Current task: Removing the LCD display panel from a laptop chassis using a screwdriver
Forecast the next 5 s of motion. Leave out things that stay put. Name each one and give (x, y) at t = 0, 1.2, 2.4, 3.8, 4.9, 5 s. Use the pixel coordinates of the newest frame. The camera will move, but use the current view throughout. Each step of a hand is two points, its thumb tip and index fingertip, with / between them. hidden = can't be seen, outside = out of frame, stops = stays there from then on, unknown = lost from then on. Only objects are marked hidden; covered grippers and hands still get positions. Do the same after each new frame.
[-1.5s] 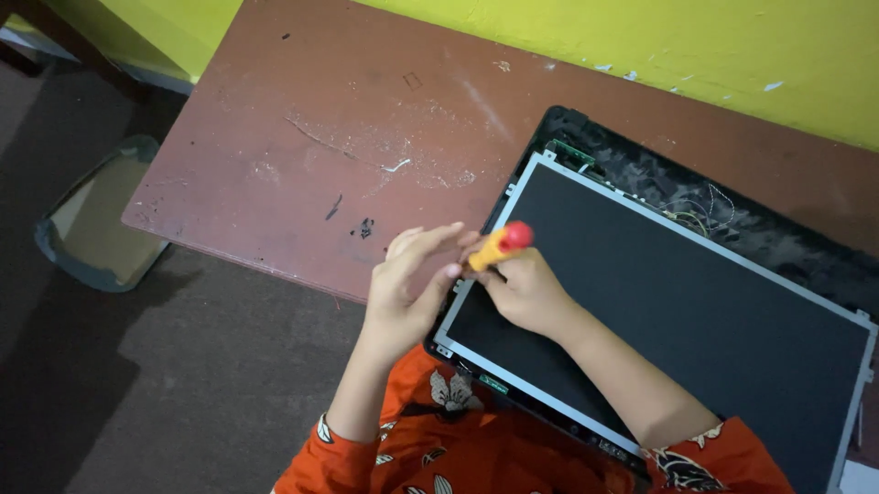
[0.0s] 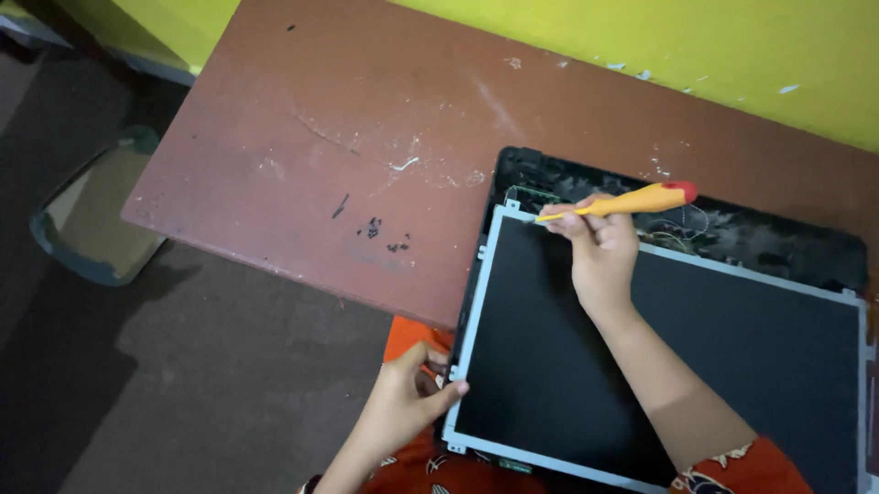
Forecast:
yellow screwdriver with red cap: (625, 203) (503, 261) (474, 258) (459, 266) (506, 251) (509, 253)
silver-framed LCD panel: (657, 364) (660, 384) stops
black laptop chassis: (662, 327) (659, 343) (656, 350) stops
left hand: (466, 384)/(443, 373) (470, 436)/(447, 412) (485, 290)/(468, 217) (478, 285)/(481, 243) (478, 282)/(467, 231) (445, 277)/(443, 241)
right hand: (567, 214)/(577, 211) (488, 280)/(472, 287) (484, 279)/(478, 274) (483, 284)/(461, 278) (486, 280)/(478, 250) (486, 282)/(485, 233)

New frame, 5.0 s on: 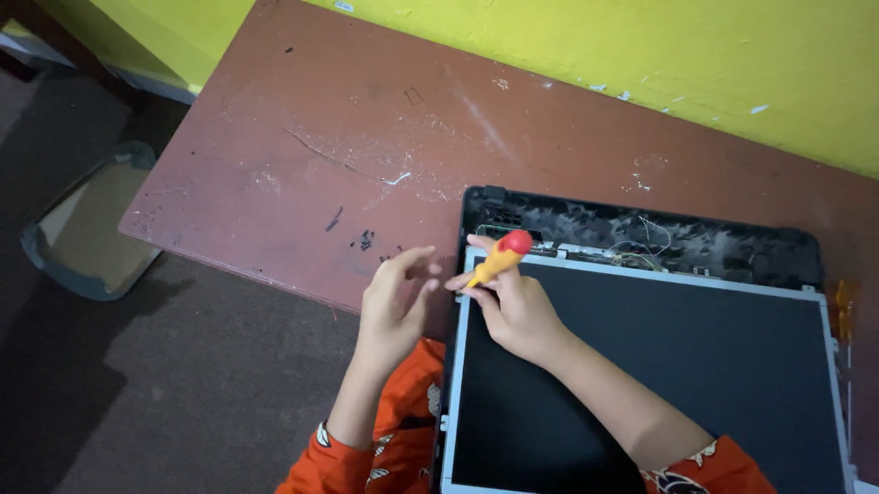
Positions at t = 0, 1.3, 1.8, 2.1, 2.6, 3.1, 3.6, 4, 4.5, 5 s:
yellow screwdriver with red cap: (497, 261) (517, 247) (548, 231) (558, 230) (557, 229) (578, 227) (540, 263) (535, 272) (486, 251) (501, 258)
black laptop chassis: (643, 353) (643, 353) (643, 353) (643, 353) (643, 353) (638, 352) (629, 362) (628, 363) (636, 368) (636, 368)
left hand: (436, 284)/(433, 249) (456, 295)/(454, 282) (424, 279)/(411, 262) (368, 274)/(353, 256) (387, 267)/(374, 254) (473, 338)/(455, 299) (471, 381)/(448, 351) (470, 380)/(451, 350) (434, 322)/(422, 279) (517, 279)/(492, 249)
right hand: (476, 289)/(473, 242) (473, 285)/(474, 262) (492, 261)/(501, 238) (496, 254)/(508, 233) (499, 254)/(511, 239) (542, 219)/(533, 219) (499, 269)/(481, 276) (493, 274)/(477, 279) (471, 272)/(455, 276) (469, 271)/(454, 272)

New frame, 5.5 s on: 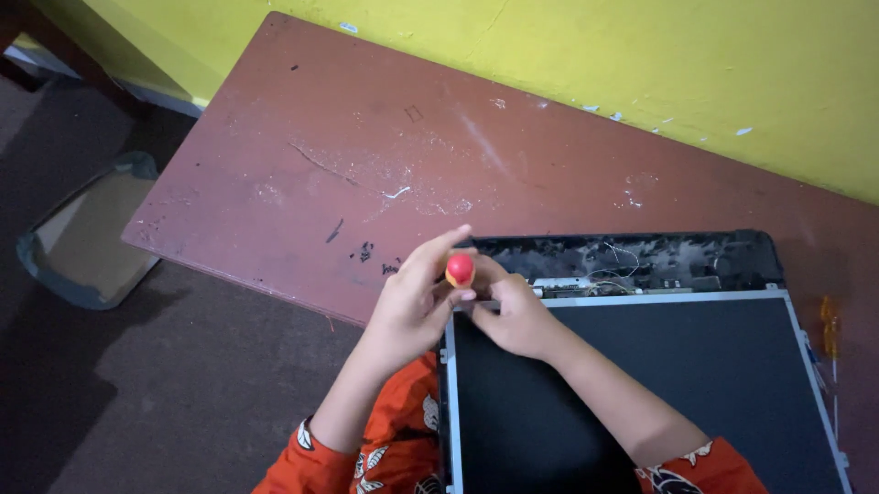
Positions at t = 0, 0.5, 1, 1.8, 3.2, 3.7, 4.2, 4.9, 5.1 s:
yellow screwdriver with red cap: (459, 272) (468, 274) (476, 263) (499, 262) (499, 262) (517, 258) (547, 239) stops
left hand: (474, 293)/(467, 228) (484, 306)/(470, 239) (489, 300)/(478, 244) (470, 300)/(457, 257) (458, 303)/(461, 268) (453, 291)/(463, 269) (378, 273)/(355, 255) (390, 261)/(375, 243) (384, 257)/(373, 241)
right hand: (457, 306)/(446, 274) (475, 289)/(465, 272) (468, 286)/(467, 287) (469, 290)/(460, 275) (470, 288)/(473, 253) (478, 280)/(484, 250) (493, 262)/(509, 237) stops

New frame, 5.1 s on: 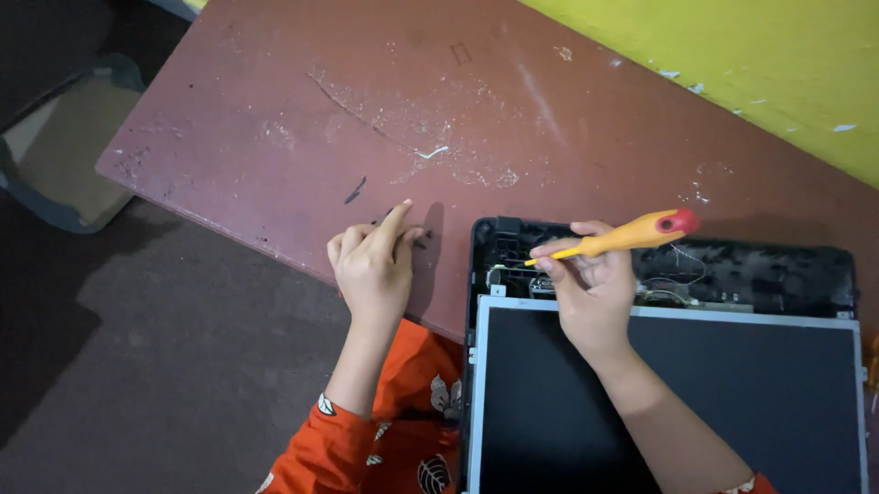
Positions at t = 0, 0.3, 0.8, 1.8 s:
left hand: (414, 228)/(404, 208) (373, 228)/(377, 211) (376, 235)/(387, 213) (373, 235)/(387, 216)

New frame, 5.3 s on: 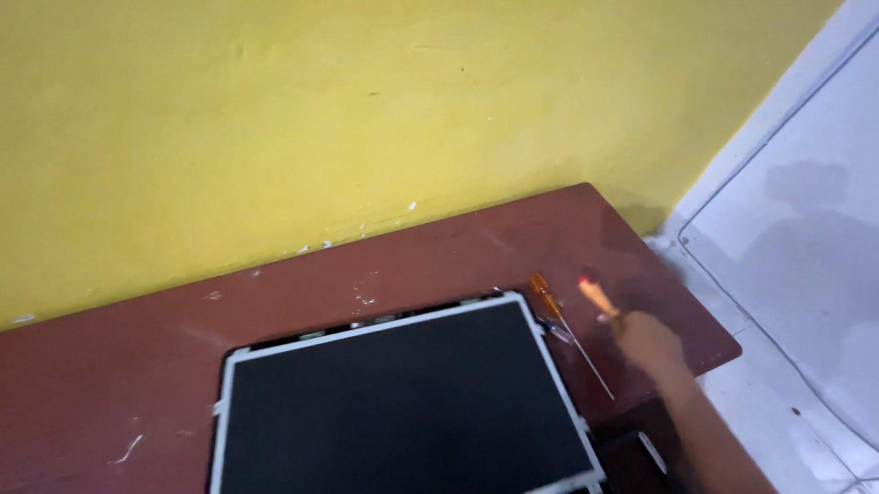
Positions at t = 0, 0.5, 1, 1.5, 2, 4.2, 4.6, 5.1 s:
yellow screwdriver with red cap: (600, 299) (567, 309) (573, 340) stops
silver-framed LCD panel: (396, 409) (396, 409) (388, 411) (385, 424) (360, 408) (374, 369) (391, 365) (361, 366)
right hand: (609, 319)/(616, 340) (566, 333)/(578, 326) (524, 475)/(486, 446) (512, 463)/(489, 438) (535, 395)/(490, 380) (520, 381)/(550, 390) (381, 423)/(341, 427) (321, 438)/(321, 445)

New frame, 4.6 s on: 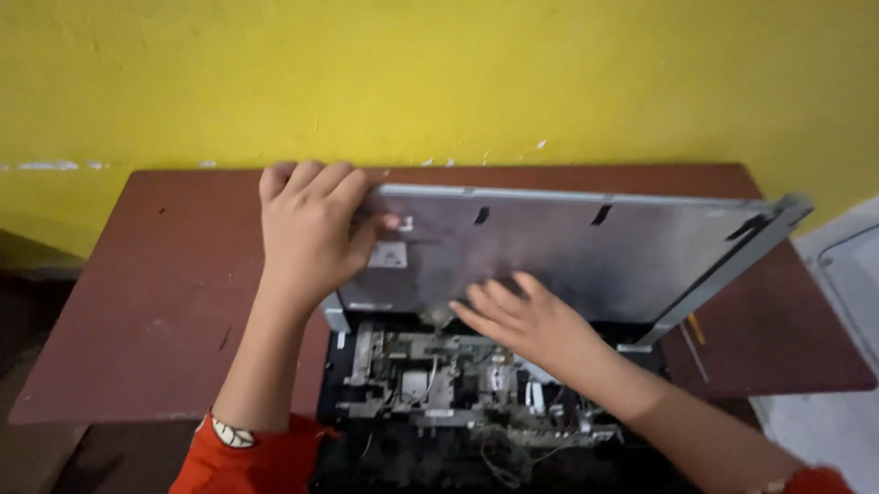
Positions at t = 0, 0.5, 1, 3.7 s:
silver-framed LCD panel: (543, 258) (521, 248) (496, 246) outside
left hand: (386, 225)/(384, 184) (388, 195)/(362, 189) (396, 195)/(364, 185) outside
right hand: (497, 315)/(465, 305) (432, 315)/(430, 321) (430, 320)/(429, 328) outside

